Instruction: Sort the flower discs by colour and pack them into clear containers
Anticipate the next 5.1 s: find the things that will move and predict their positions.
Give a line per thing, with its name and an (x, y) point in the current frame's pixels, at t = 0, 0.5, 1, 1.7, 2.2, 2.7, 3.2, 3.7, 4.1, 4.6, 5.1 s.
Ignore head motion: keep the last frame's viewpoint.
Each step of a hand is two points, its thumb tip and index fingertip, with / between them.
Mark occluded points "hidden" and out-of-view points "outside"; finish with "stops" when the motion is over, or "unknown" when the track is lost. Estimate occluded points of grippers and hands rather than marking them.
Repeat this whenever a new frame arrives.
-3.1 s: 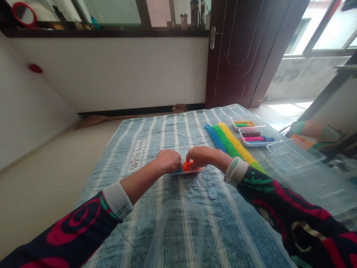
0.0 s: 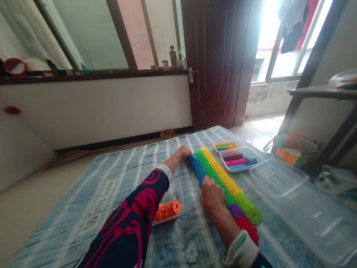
stack of dark blue flower discs: (199, 168) (200, 174) (201, 179) (198, 178) (197, 176) (166, 185) (162, 201) (158, 204) (159, 203) (161, 202) (161, 201)
right hand: (207, 186)/(205, 184) (206, 187)/(206, 182) (206, 187)/(206, 181) (202, 182)/(203, 178) (201, 175)/(202, 175) (175, 184)/(175, 180) (169, 199)/(168, 196) (172, 202)/(170, 195) (171, 201)/(169, 194) (177, 199)/(169, 191) (176, 196)/(172, 192)

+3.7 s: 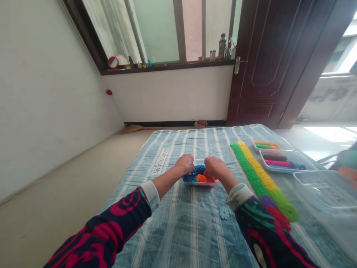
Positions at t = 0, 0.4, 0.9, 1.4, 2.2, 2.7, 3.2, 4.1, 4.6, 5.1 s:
stack of dark blue flower discs: (198, 170) (198, 169) (200, 169) (199, 169) (196, 170) (202, 169) (204, 170) (204, 141) stops
clear plastic container: (200, 180) (200, 180) (200, 180) (200, 180) (200, 180) (200, 180) (200, 180) (200, 180) (196, 170) (202, 146)
left hand: (190, 167)/(193, 169) (187, 174)/(192, 173) (188, 172)/(193, 170) (186, 170)/(192, 166) (186, 170)/(195, 166) (186, 166)/(193, 162) (201, 171)/(206, 174) (186, 168)/(190, 163) (185, 165)/(183, 169) (193, 143)/(193, 146)
right hand: (208, 172)/(206, 167) (208, 171)/(206, 166) (212, 171)/(206, 164) (211, 169)/(208, 166) (201, 164)/(199, 164) (218, 162)/(216, 164) (210, 168)/(209, 169) (214, 169)/(213, 161) (213, 167)/(217, 157) (228, 187)/(226, 182)

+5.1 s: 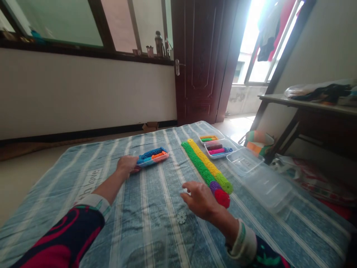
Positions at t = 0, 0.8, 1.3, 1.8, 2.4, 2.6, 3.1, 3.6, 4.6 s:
clear plastic container: (145, 248) outside (134, 227) (146, 201) stops
left hand: (139, 158)/(139, 160) (138, 245)/(127, 255) (155, 183)/(155, 186) (174, 171)/(185, 171) (195, 172)/(199, 161) (195, 171)/(200, 161) (195, 170)/(200, 165) (195, 168)/(200, 166) (205, 169)/(206, 173)
right hand: (183, 195)/(181, 190) (193, 237)/(191, 233) (166, 218)/(169, 201) (225, 200)/(224, 194) (223, 202)/(222, 190) (224, 202)/(222, 191) stops

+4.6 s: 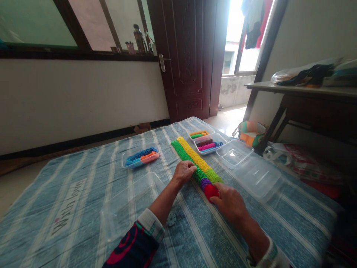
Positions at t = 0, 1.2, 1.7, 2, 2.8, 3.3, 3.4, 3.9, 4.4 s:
stack of green, purple and red flower discs: (205, 183) (208, 189) (205, 189) (180, 191) (139, 201) (143, 198) (144, 196) (137, 203) (140, 200)
left hand: (195, 168)/(196, 171) (202, 183)/(201, 185) (198, 187)/(198, 187) (171, 192)/(169, 187) (126, 220)/(129, 215) unknown
right hand: (214, 197)/(212, 190) (213, 199)/(210, 189) (209, 198)/(208, 192) (188, 198)/(184, 194) (149, 198)/(147, 193) (149, 194)/(147, 190) (147, 193)/(147, 189) (148, 188)/(149, 189) (152, 191)/(149, 192)

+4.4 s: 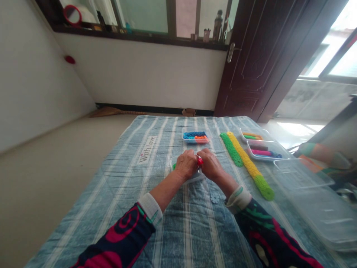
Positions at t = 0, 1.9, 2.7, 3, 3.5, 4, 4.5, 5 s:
left hand: (197, 164)/(195, 162) (222, 132)/(221, 130) unknown
right hand: (201, 162)/(197, 161) (237, 163)/(232, 161) (238, 162)/(233, 160) (238, 162)/(234, 159) (237, 162)/(234, 159) (232, 161)/(235, 157) (230, 158)/(232, 155) (229, 156)/(230, 155)

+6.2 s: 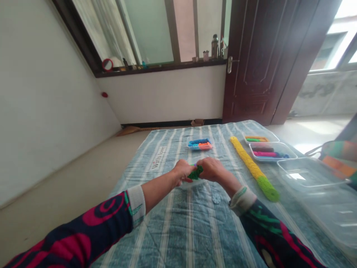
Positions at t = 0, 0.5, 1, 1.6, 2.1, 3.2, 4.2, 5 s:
clear plastic container: (190, 181) (190, 181) (190, 181) (190, 181) (196, 176) (199, 152) stops
stack of green flower discs: (195, 173) (197, 176) (199, 178) (199, 155) stops
clear plastic container: (309, 173) (309, 173) (309, 173) (309, 173) (309, 173) (309, 173) (275, 166) (214, 182)
left hand: (198, 169)/(195, 170) (192, 184)/(191, 179) (187, 183)/(186, 182) (180, 174)/(182, 178) (177, 171)/(179, 170) (190, 155)/(188, 159) (226, 168)/(223, 170) (243, 157)/(249, 154)
right hand: (201, 174)/(199, 171) (204, 179)/(201, 174) (209, 173)/(204, 172) (211, 167)/(205, 166) (215, 166)/(217, 161) (247, 164)/(246, 164) (265, 185)/(261, 189) (265, 184)/(267, 180)

